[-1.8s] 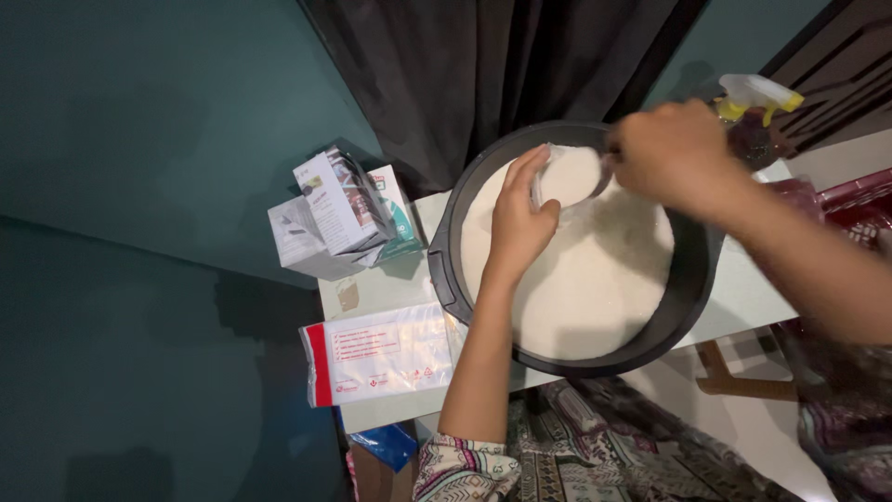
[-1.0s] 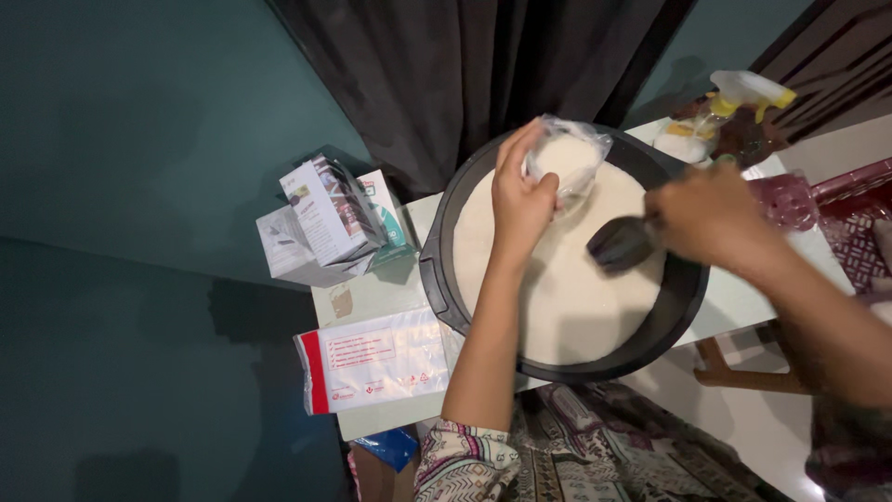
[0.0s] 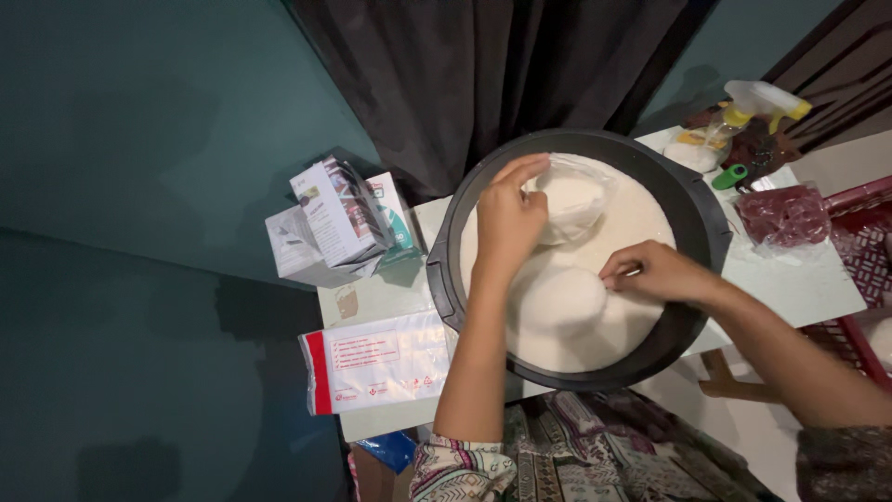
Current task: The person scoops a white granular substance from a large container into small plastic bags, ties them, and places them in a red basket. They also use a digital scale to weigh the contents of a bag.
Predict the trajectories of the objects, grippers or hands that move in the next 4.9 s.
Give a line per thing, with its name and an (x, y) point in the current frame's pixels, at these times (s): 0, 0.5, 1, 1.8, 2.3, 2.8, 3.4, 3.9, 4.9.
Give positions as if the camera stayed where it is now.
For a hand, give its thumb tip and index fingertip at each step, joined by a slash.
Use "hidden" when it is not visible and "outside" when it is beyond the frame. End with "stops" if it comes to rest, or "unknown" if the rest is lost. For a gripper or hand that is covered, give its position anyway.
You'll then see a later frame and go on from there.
metal scoop: (578, 293) (609, 257) (558, 214) (582, 223) (541, 323) stops
clear plastic bag of white granules: (571, 199) (551, 228) (544, 239) (538, 225) (545, 226) (545, 220) (538, 231) (533, 233) (524, 233)
left hand: (531, 197)/(546, 164) (520, 237)/(525, 196) (524, 242)/(525, 198) (520, 223)/(517, 185) (526, 227)/(526, 186) (521, 227)/(496, 182) (493, 224)/(493, 218) (496, 226)/(492, 205) (482, 215)/(474, 222)
right hand: (608, 283)/(603, 280) (650, 244)/(638, 241) (592, 208)/(604, 199) (636, 237)/(633, 219) (595, 261)/(589, 254) (591, 196)/(583, 199) (578, 203)/(582, 196) (580, 194)/(581, 187) (573, 234)/(571, 219)

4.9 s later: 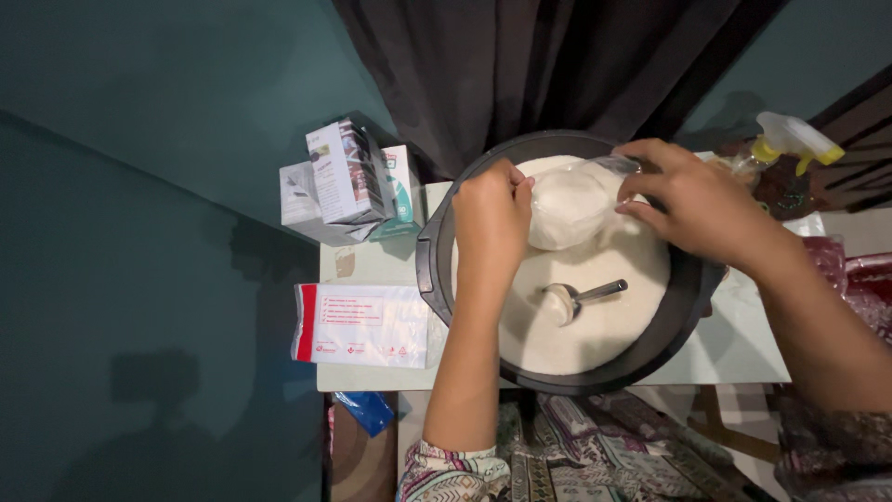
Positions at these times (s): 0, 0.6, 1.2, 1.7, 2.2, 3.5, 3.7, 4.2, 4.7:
clear plastic bag of white granules: (570, 205) (557, 201) (561, 176) (561, 174) (721, 208) outside outside outside outside
left hand: (531, 179)/(521, 185) (516, 188)/(496, 177) (503, 196)/(539, 167) (568, 212)/(562, 200) (591, 208)/(624, 183) (884, 412)/(886, 429) (878, 411)/(888, 428) outside outside
right hand: (621, 214)/(621, 199) (560, 159)/(571, 168) (606, 91)/(616, 134) (622, 66)/(634, 119) (873, 139)/(862, 179) outside outside outside outside

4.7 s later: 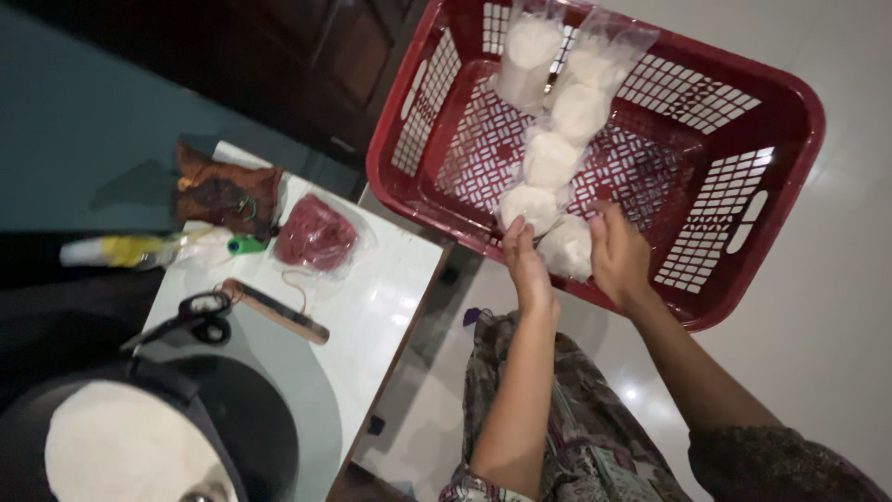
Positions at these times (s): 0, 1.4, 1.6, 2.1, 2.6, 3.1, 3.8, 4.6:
left hand: (527, 229)/(523, 216) outside outside outside outside outside outside outside
right hand: (595, 218)/(594, 205) outside outside outside outside outside outside outside

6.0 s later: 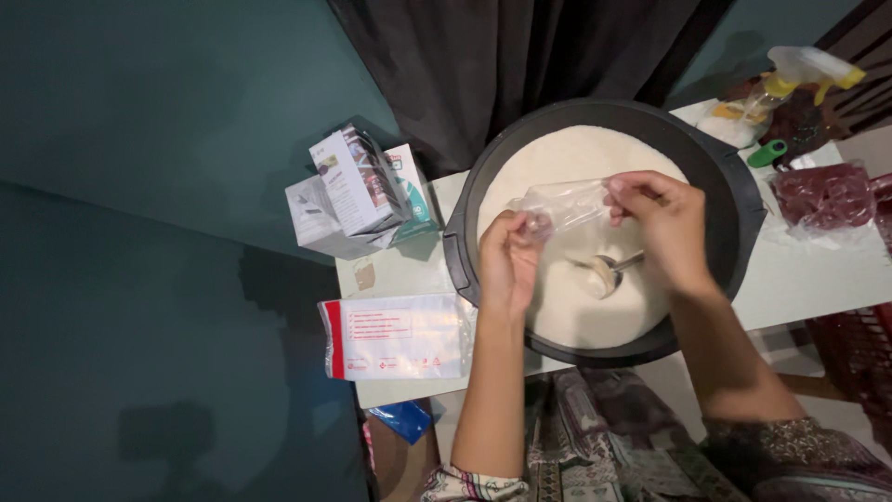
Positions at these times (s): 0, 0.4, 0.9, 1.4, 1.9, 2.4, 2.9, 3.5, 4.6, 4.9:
metal scoop: (613, 269) (613, 269) (613, 269) (583, 286) (598, 234) (599, 262) (610, 256) (589, 208) (592, 288) (609, 283)
clear plastic bag: (569, 209) (579, 233) (579, 195) (560, 185) (546, 195) (569, 217) (565, 216) (577, 213) (577, 186) (574, 194)
left hand: (517, 213)/(515, 226) (525, 202)/(524, 204) (531, 219)/(542, 219) (522, 205)/(541, 149) (518, 215)/(525, 158) (543, 225)/(560, 189) (542, 238)/(561, 202) (585, 234)/(583, 172) (551, 212)/(548, 141) (549, 216)/(551, 145)
right hand: (616, 189)/(607, 185) (627, 183)/(630, 192) (626, 183)/(639, 160) (586, 291)/(600, 275) (614, 227)/(605, 226) (598, 271)/(598, 272) (650, 243)/(643, 245) (605, 204)/(608, 196) (622, 275)/(617, 275) (645, 267)/(636, 263)

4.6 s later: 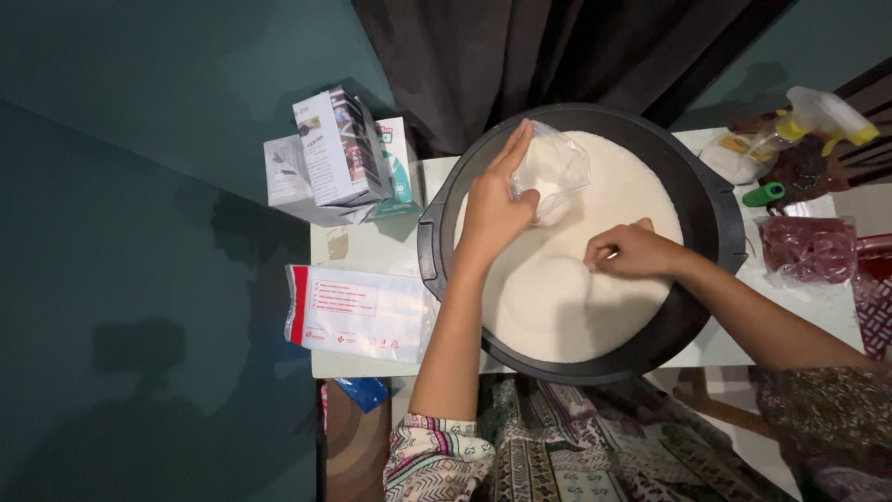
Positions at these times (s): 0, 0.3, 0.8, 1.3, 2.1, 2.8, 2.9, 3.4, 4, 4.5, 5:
metal scoop: (564, 282) (581, 278) (603, 179) (572, 149) (572, 270) (595, 256) (605, 237) (594, 183) (655, 155) (594, 204) (556, 212)
clear plastic bag: (553, 176) (550, 183) (561, 201) (563, 192) (556, 178) (568, 192) (567, 187) (580, 204) (573, 223) (565, 262) (551, 262)
left hand: (526, 200)/(528, 126) (524, 204)/(531, 131) (536, 221)/(552, 147) (542, 205)/(550, 136) (530, 196)/(531, 124) (538, 210)/(555, 145) (536, 212)/(554, 147) (554, 218)/(567, 149) (549, 248)/(559, 178) (535, 292)/(549, 218) (519, 293)/(529, 222)
right hand: (595, 271)/(591, 270) (617, 265)/(609, 261) (651, 166)/(646, 165) (609, 156)/(614, 141) (570, 277)/(566, 272) (637, 244)/(633, 242) (653, 223)/(649, 223) (627, 186)/(635, 174) (729, 170)/(723, 131) (594, 204)/(594, 205) (575, 218)/(574, 216)

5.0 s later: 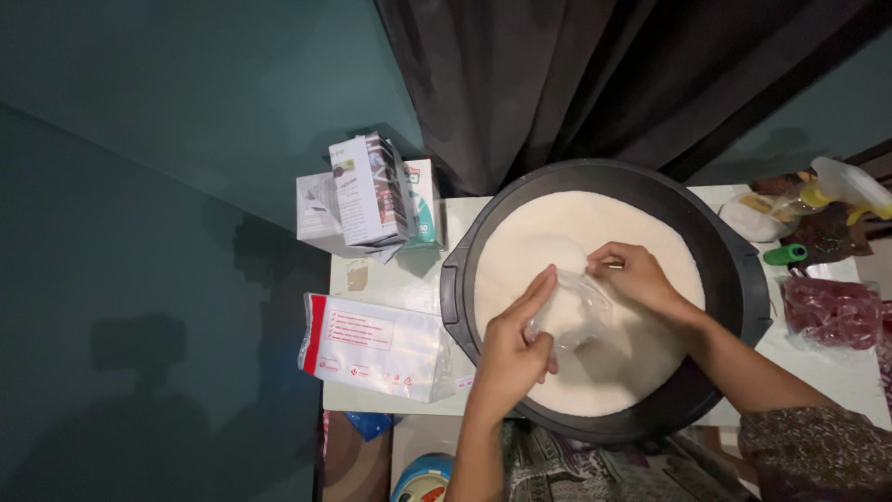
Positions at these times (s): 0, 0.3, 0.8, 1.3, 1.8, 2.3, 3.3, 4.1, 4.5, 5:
metal scoop: (574, 259) (577, 249) (631, 256) (651, 262) (596, 232) (609, 218) (574, 300) (570, 311) stops
clear plastic bag: (576, 312) (541, 304) (548, 241) (579, 239) (579, 241) (584, 231) (588, 236) (576, 247) (579, 247) (580, 237)
left hand: (542, 341)/(556, 272) (516, 332)/(518, 264) (526, 254)/(528, 192) (560, 262)/(564, 194) (566, 268)/(571, 201) (553, 246)/(566, 206) (548, 236)/(564, 217) (560, 235)/(547, 222) (537, 231)/(537, 221) (537, 230)/(556, 205)
right hand: (590, 266)/(588, 263) (615, 258)/(613, 254) (674, 259)/(671, 254) (704, 265)/(696, 262) (616, 235)/(629, 226) (647, 227)/(647, 209) (570, 309)/(567, 304) (607, 237)/(605, 231) (617, 231)/(630, 228) (635, 243)/(637, 239)

